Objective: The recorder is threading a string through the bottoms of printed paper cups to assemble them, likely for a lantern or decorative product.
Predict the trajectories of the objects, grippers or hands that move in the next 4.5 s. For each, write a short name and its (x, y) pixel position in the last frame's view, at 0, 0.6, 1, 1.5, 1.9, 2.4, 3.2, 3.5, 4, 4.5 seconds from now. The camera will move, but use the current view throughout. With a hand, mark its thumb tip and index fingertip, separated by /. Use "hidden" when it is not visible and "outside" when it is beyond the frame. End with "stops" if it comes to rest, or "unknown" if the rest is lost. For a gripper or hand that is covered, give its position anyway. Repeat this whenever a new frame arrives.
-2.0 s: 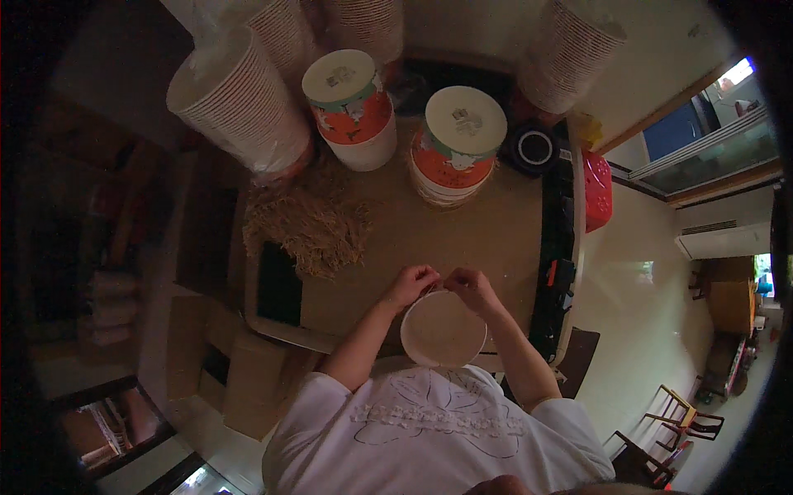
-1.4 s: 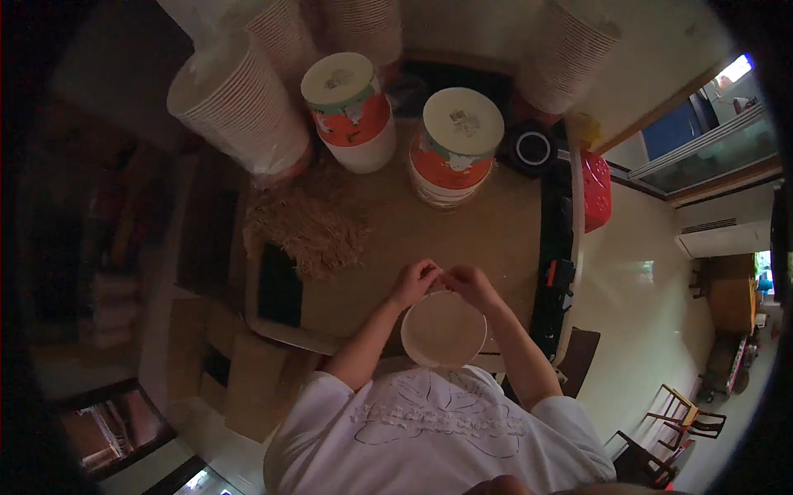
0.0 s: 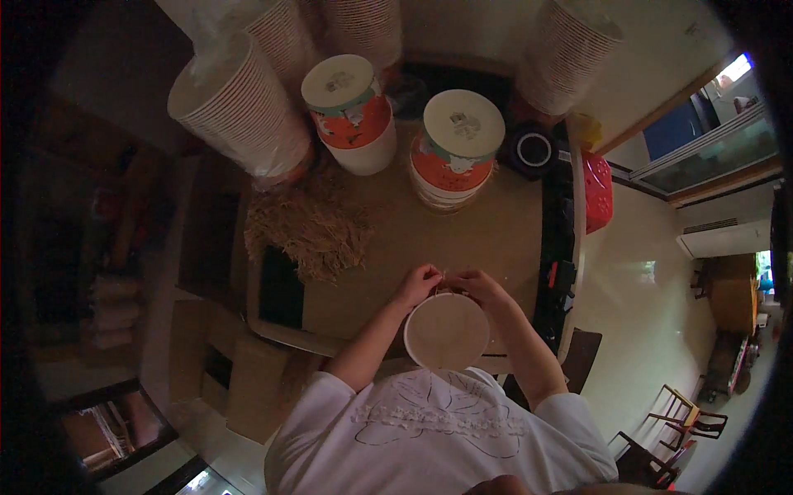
brown twine string: (444, 278) (444, 283) (446, 281) (430, 283) (466, 296) (468, 303) (460, 288) (461, 290) stops
left hand: (440, 277)/(440, 279) (444, 276)/(442, 281) (441, 273)/(439, 277) (429, 264)/(429, 270) (466, 307)/(466, 306) (467, 316)/(469, 310) (459, 292)/(457, 290) (452, 297)/(455, 297) (455, 289)/(456, 283) (461, 290)/(463, 285)
right hand: (450, 280)/(445, 285) (451, 285)/(452, 287) (452, 282)/(451, 286) (457, 295)/(456, 296) (462, 291)/(459, 287) (471, 302)/(472, 299) (466, 293)/(466, 288) (472, 290)/(471, 286) stops

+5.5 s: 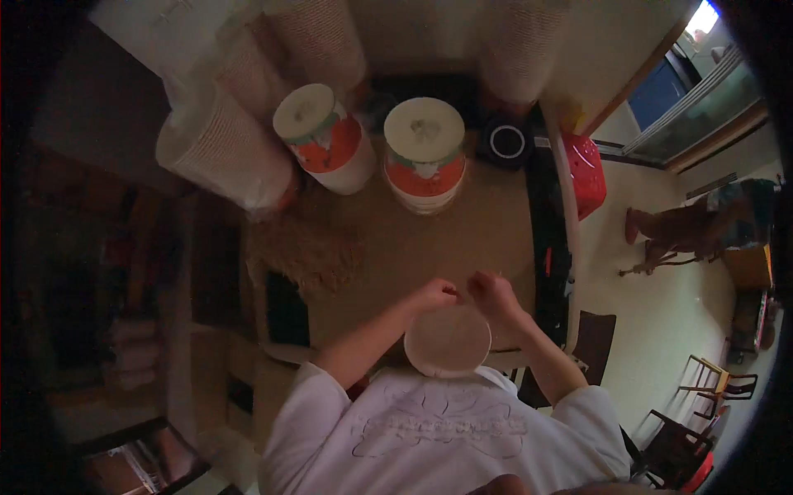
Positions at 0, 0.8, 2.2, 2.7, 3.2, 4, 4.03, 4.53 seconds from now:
orange and green printed paper cup: (447, 339) (453, 323) (444, 334) stops
brown twine string: (465, 293) (472, 291) (472, 308) (467, 311) (474, 312) (479, 326) stops
left hand: (459, 303)/(456, 302) (459, 339)/(459, 328) (457, 320)/(458, 312) (461, 322)/(461, 320) (482, 328)/(481, 327) (485, 347)/(485, 346) stops
right hand: (476, 286)/(475, 285) (480, 302)/(479, 288) (484, 299)/(481, 297) (473, 308)/(471, 303) (473, 313)/(469, 303) (481, 320)/(478, 309) (482, 320)/(478, 309) (477, 323)/(475, 318)

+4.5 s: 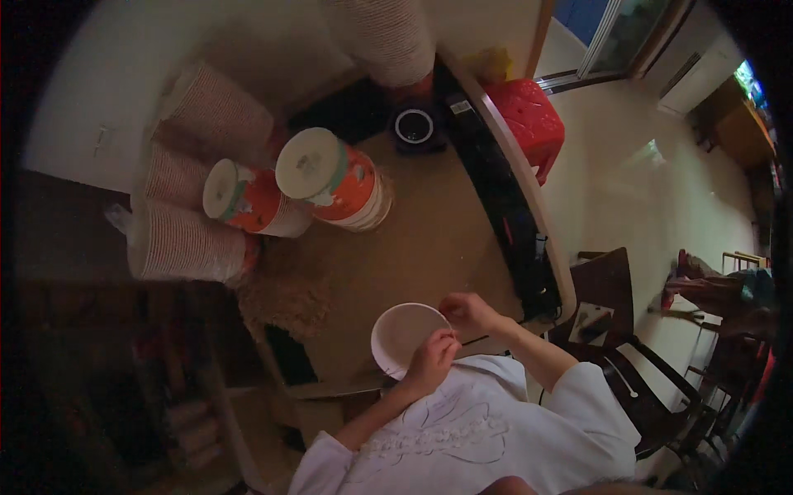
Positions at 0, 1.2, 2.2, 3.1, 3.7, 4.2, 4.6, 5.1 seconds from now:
orange and green printed paper cup: (410, 339) (408, 334) (289, 128) (316, 182) (321, 174) (327, 180) (308, 166) (312, 170)
brown twine string: (450, 324) (436, 301) hidden hidden hidden hidden hidden hidden
left hand: (455, 347)/(455, 345) (362, 323)/(364, 329) (280, 198)/(270, 191) (310, 232)/(306, 220) (308, 232)/(304, 224) (318, 238)/(312, 232) (322, 200)/(313, 176) (324, 206)/(321, 186)
right hand: (448, 319)/(444, 314) (442, 298)/(442, 297) (333, 135)/(328, 109) (378, 190)/(375, 189) (377, 178)/(377, 188) (381, 183)/(380, 191) stops

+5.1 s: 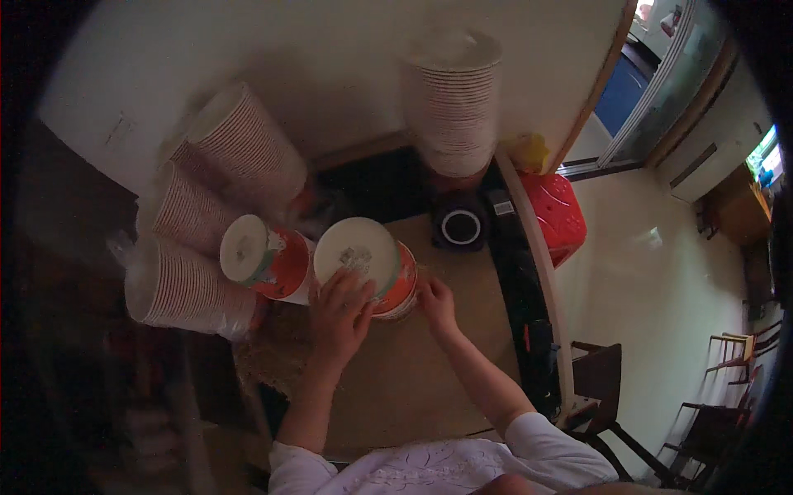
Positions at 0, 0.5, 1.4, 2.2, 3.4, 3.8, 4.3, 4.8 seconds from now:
orange and green printed paper cup: (363, 265) (358, 268) (369, 265) (365, 264) (355, 279) (366, 279) (370, 279) (383, 273)
left hand: (368, 306)/(371, 286) (365, 305)/(365, 293) (359, 304)/(358, 299) (354, 308)/(349, 298) (351, 300)/(352, 293) (381, 298)/(380, 291) (375, 297)/(372, 287) (357, 308)/(359, 303)
right hand: (422, 281)/(419, 288) (427, 277)/(423, 282) (418, 279)/(420, 271) (443, 258)/(444, 250) (364, 298)/(354, 289) (379, 307)/(373, 305) (388, 308)/(376, 303) (402, 300)/(393, 298)

